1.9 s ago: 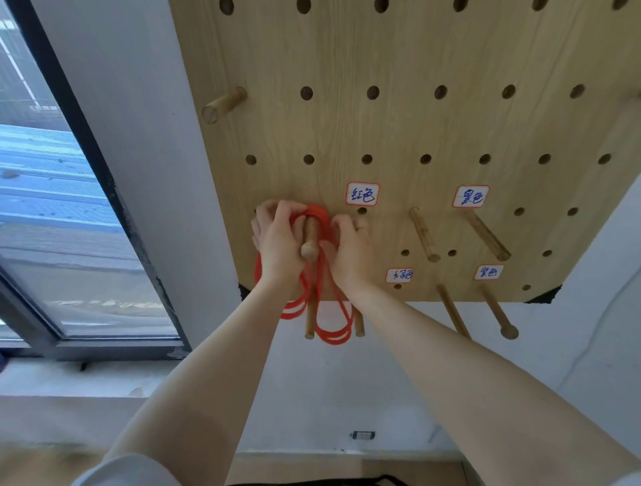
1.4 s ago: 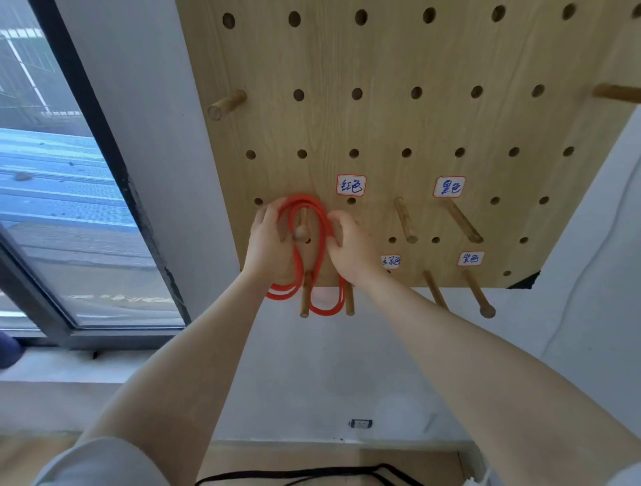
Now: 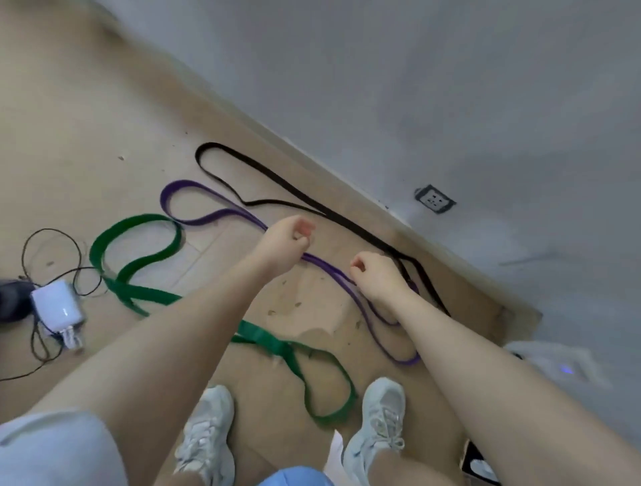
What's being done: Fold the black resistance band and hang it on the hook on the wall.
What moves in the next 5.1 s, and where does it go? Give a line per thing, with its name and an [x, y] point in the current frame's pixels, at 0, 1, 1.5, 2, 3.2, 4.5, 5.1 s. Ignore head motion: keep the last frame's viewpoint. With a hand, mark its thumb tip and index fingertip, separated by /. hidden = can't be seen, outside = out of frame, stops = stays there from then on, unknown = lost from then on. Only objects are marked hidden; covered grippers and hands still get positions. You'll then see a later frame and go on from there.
black resistance band: [330, 214] [334, 236] [337, 238] [325, 247] [278, 310] [328, 349] [324, 351]
left hand: [304, 237]/[315, 223] [323, 236]/[331, 227] [344, 238]/[349, 236] [303, 199]/[318, 199] [258, 272]/[258, 257] [340, 319]/[335, 286] [343, 345]/[350, 331]
right hand: [351, 264]/[348, 273] [357, 244]/[353, 235] [348, 250]/[344, 239] [363, 248]/[364, 246] [319, 344]/[314, 346] [365, 317]/[375, 308] [407, 315]/[405, 302]

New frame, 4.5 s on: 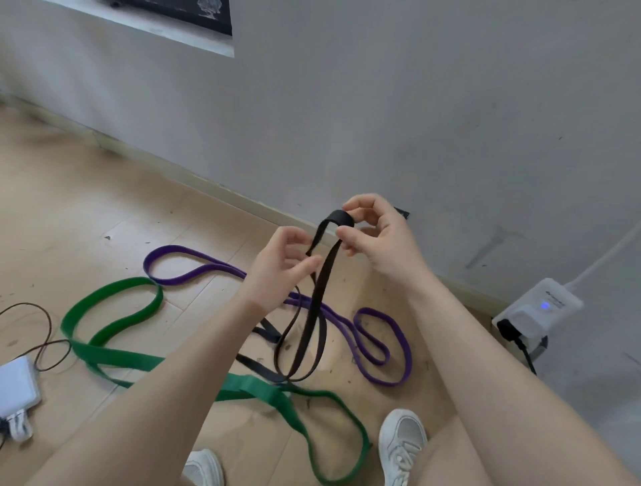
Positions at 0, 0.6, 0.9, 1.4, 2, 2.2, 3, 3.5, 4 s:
black resistance band: [316, 301] [312, 299] [295, 260] [315, 190] [317, 262] [306, 271] [302, 254] [266, 253] [281, 263]
left hand: [319, 256]/[311, 232] [327, 282]/[330, 267] [312, 222]/[305, 211] [342, 34]/[339, 56] [305, 114]/[329, 124] [293, 134]/[302, 141] [313, 235]/[311, 212] [317, 138]/[334, 87] [288, 155]/[282, 161]
right hand: [336, 230]/[341, 211] [370, 221]/[363, 203] [321, 249]/[321, 231] [329, 147]/[316, 142] [327, 203]/[314, 191] [303, 216]/[298, 207] [371, 146]/[386, 152] [351, 153]/[343, 112] [284, 166]/[290, 155]

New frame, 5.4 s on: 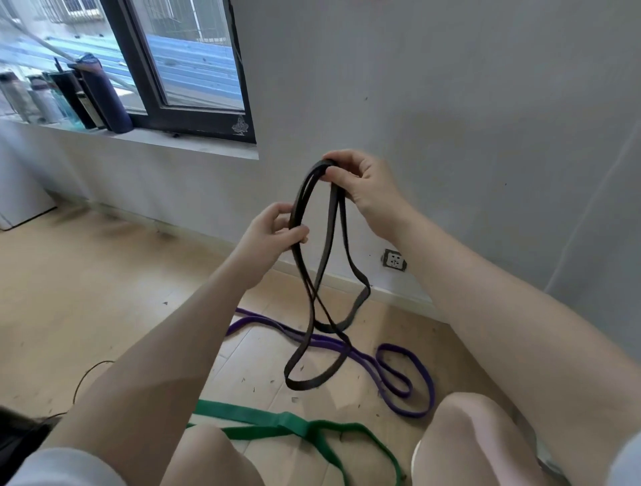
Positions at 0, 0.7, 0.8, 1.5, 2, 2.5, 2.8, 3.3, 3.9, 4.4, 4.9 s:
black resistance band: [319, 273] [333, 264] [333, 271] [332, 284] [331, 274] [334, 273] [339, 279] [333, 280] [313, 262] [314, 271] [321, 250]
left hand: [306, 232]/[305, 217] [338, 184]/[345, 170] [332, 199]/[337, 185] [312, 208]/[326, 206] [327, 248]/[330, 229] [336, 242]/[336, 224] [341, 249]/[348, 237] [346, 285]/[345, 269] [333, 240]/[322, 214] [323, 266]/[325, 252] [320, 233]/[323, 219]
right hand: [325, 172]/[323, 160] [348, 183]/[351, 174] [341, 189]/[343, 179] [331, 199]/[328, 197] [326, 185]/[323, 186] [327, 188]/[327, 181] [334, 193]/[334, 188] [365, 198]/[365, 196] [321, 236]/[318, 195] [326, 229]/[316, 227] [358, 244]/[350, 232]

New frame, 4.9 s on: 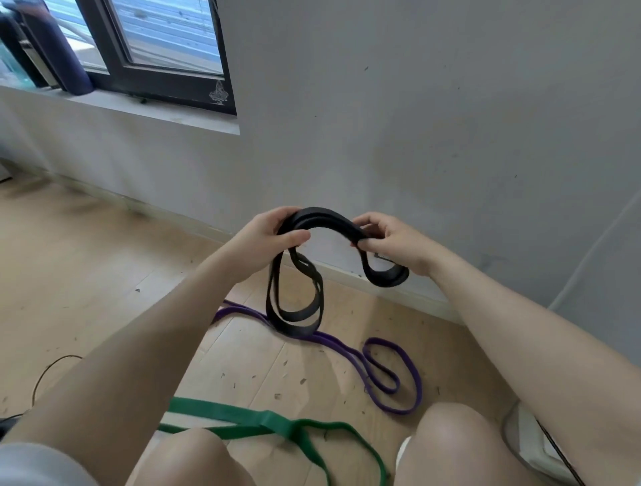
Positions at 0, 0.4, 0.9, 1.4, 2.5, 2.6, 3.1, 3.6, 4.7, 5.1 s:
black resistance band: [311, 251] [306, 272] [319, 266] [335, 260] [323, 231] [339, 205] [398, 48] outside outside outside
left hand: [310, 233]/[314, 215] [329, 252]/[331, 228] [309, 260]/[309, 249] [301, 255]/[304, 248] [338, 192]/[334, 174] [345, 155]/[333, 132] outside outside outside outside
right hand: [353, 245]/[344, 230] [322, 247]/[307, 221] [327, 236]/[317, 223] [338, 255]/[332, 248] [353, 192]/[354, 177] [369, 146]/[374, 129] outside outside unknown

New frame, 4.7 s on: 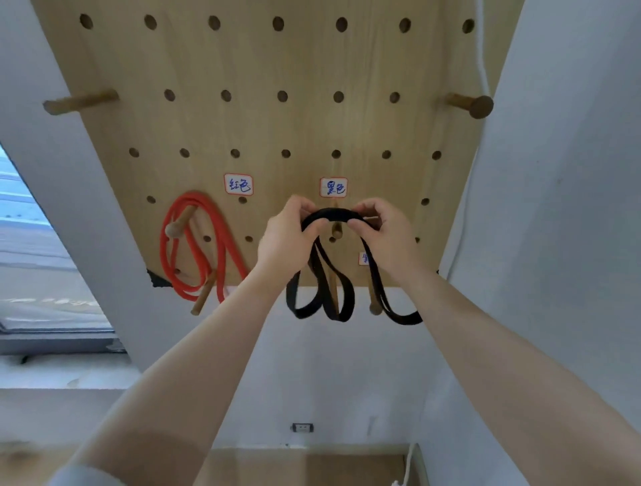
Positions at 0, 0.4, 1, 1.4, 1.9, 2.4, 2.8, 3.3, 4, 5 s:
black resistance band: [335, 261] [349, 253] [350, 243] [342, 263] [335, 275] [339, 266] [338, 250] [328, 263] [338, 251] [320, 241]
left hand: [323, 215]/[317, 208] [325, 203]/[320, 197] [327, 196]/[323, 185] [322, 219]/[321, 207] [331, 246]/[331, 240] [322, 244]/[319, 237] [331, 245]/[325, 234] [322, 279]/[319, 271] [318, 238]/[313, 206] [308, 261]/[291, 228]
right hand: [347, 217]/[348, 209] [344, 200]/[347, 193] [357, 198]/[360, 190] [361, 215]/[364, 207] [357, 238]/[355, 226] [348, 251]/[350, 229] [337, 245]/[348, 228] [328, 273]/[333, 261] [346, 230]/[347, 207] [350, 244]/[354, 216]

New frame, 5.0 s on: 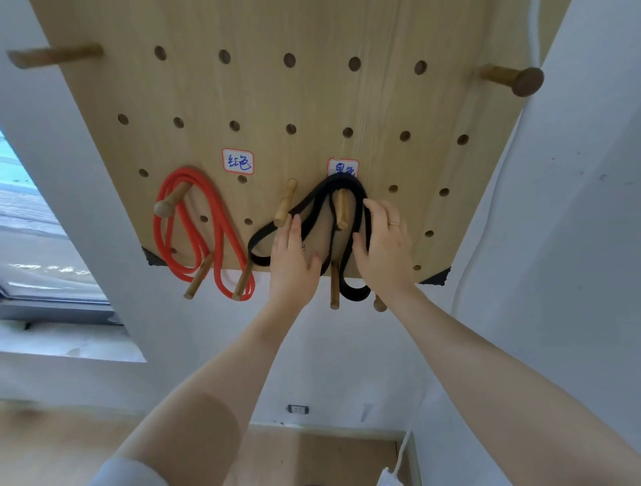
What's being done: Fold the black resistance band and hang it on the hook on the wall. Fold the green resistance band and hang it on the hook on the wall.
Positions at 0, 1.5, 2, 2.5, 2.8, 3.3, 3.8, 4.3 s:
left hand: [311, 249]/[294, 213] outside outside outside outside outside outside outside
right hand: [358, 234]/[365, 203] outside outside outside outside outside outside outside

